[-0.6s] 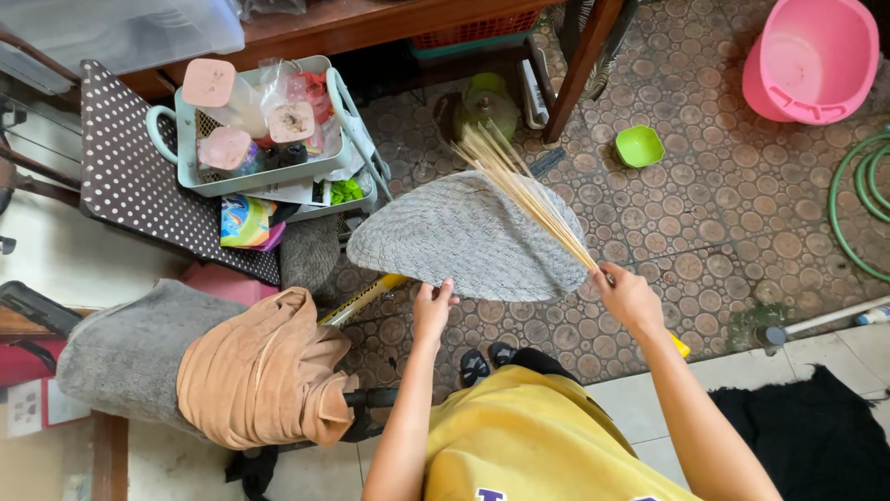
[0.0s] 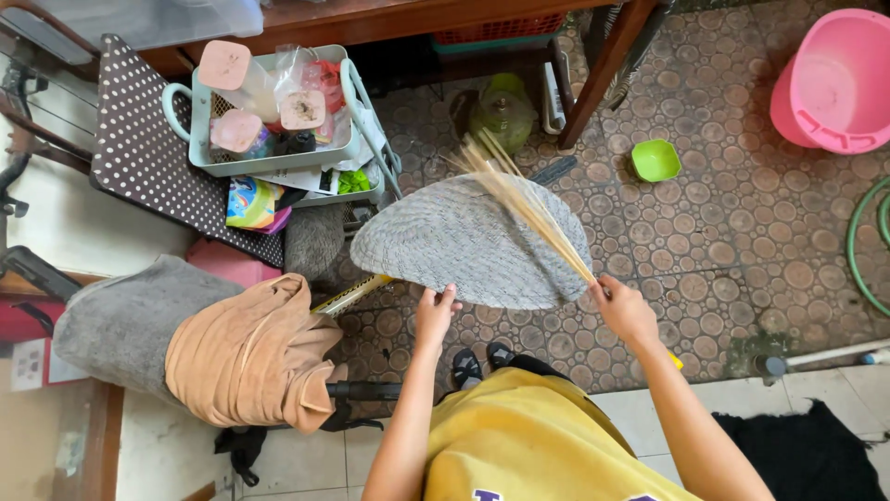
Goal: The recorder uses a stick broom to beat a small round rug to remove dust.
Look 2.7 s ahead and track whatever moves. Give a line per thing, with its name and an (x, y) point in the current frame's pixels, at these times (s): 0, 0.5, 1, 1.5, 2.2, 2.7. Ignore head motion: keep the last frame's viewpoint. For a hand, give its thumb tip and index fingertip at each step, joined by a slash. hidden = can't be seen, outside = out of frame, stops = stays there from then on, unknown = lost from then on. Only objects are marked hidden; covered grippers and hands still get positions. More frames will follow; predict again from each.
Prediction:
stick broom: (535, 214) (491, 234) (448, 248) (511, 191) (497, 204) (518, 217)
right hand: (589, 286)/(597, 283) (561, 280)/(566, 279) (538, 283)/(544, 283) (581, 265)/(587, 268) (571, 273)/(575, 272) (583, 271)/(590, 268)

